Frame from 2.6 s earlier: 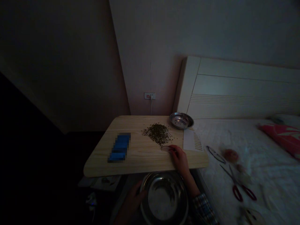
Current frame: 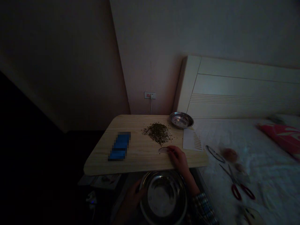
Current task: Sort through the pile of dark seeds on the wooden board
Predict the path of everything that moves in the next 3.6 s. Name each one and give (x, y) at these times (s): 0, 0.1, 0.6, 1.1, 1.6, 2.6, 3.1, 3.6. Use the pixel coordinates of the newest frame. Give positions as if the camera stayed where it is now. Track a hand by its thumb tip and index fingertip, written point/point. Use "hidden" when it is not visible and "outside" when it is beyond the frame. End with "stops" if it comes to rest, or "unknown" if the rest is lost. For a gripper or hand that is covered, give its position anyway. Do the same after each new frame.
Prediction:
small clear plastic scraper: (163, 149) (163, 149) (163, 149) (162, 152) (162, 152) (162, 154) (161, 157) (163, 163)
right hand: (171, 152)/(168, 148) (171, 152)/(168, 148) (170, 152)/(167, 148) (170, 153)/(167, 149) (169, 153)/(166, 150) (169, 155)/(166, 152) (168, 156)/(165, 153) (167, 162)/(164, 160)

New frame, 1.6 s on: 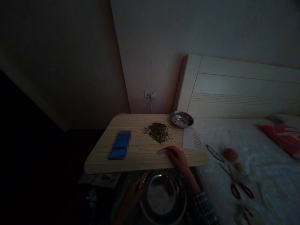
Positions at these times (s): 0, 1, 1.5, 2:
small clear plastic scraper: (162, 151) (162, 153) (161, 156) (163, 162)
right hand: (169, 152)/(166, 149) (169, 154)/(166, 151) (168, 155)/(165, 152) (167, 161)/(164, 159)

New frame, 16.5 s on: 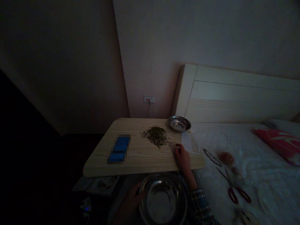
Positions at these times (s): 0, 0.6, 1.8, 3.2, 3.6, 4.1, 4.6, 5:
small clear plastic scraper: (172, 147) (174, 147) (177, 144) (167, 148) (168, 147) (168, 146) (165, 147) (165, 148)
right hand: (177, 149)/(176, 146) (179, 149)/(177, 145) (178, 150)/(182, 143) (176, 150)/(172, 145) stops

